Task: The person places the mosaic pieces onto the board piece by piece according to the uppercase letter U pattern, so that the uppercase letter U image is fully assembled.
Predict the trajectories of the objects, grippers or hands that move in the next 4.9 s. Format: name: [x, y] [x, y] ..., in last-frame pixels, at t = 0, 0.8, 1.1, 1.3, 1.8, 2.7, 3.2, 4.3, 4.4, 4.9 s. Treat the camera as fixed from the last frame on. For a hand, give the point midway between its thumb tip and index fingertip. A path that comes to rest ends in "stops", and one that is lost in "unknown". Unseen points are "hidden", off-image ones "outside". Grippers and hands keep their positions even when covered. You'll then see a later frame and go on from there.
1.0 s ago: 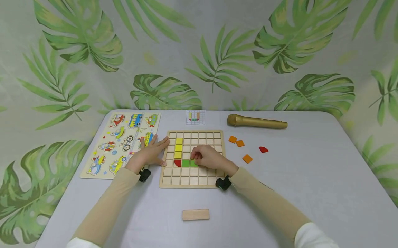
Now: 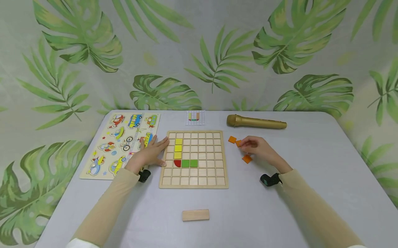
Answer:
red quarter-circle tile: [263, 149] [262, 150] [262, 149] [264, 147] [255, 151] [207, 161] [202, 163] stops
right hand: [243, 147] [264, 145] [262, 148] [262, 149] [256, 148] [211, 159] [206, 160] [235, 148] [239, 148] [249, 148]

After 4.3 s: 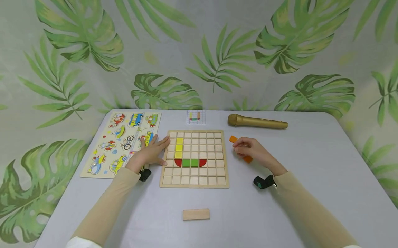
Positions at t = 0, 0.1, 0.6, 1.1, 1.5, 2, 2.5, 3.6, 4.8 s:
orange square tile: [248, 159] [248, 159] [248, 159] [248, 159] [248, 159] [246, 160] [227, 156] [203, 155] [203, 156]
right hand: [236, 148] [240, 147] [250, 148] [251, 153] [251, 157] [250, 157] [230, 153] [207, 152] [245, 136]

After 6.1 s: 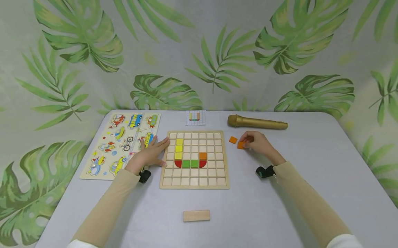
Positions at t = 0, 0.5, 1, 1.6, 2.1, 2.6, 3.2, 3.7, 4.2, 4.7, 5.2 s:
orange square tile: [241, 145] [225, 144] [206, 146] [203, 149] stops
orange square tile: [233, 140] [233, 140] [233, 140] [233, 140] [233, 140] [233, 140] [233, 140] [233, 140] [233, 140] [233, 140] [221, 139]
right hand: [244, 143] [227, 140] [210, 143] [206, 146] [211, 143] [231, 140] [238, 138] [239, 136] [238, 137] [236, 140] [224, 135]

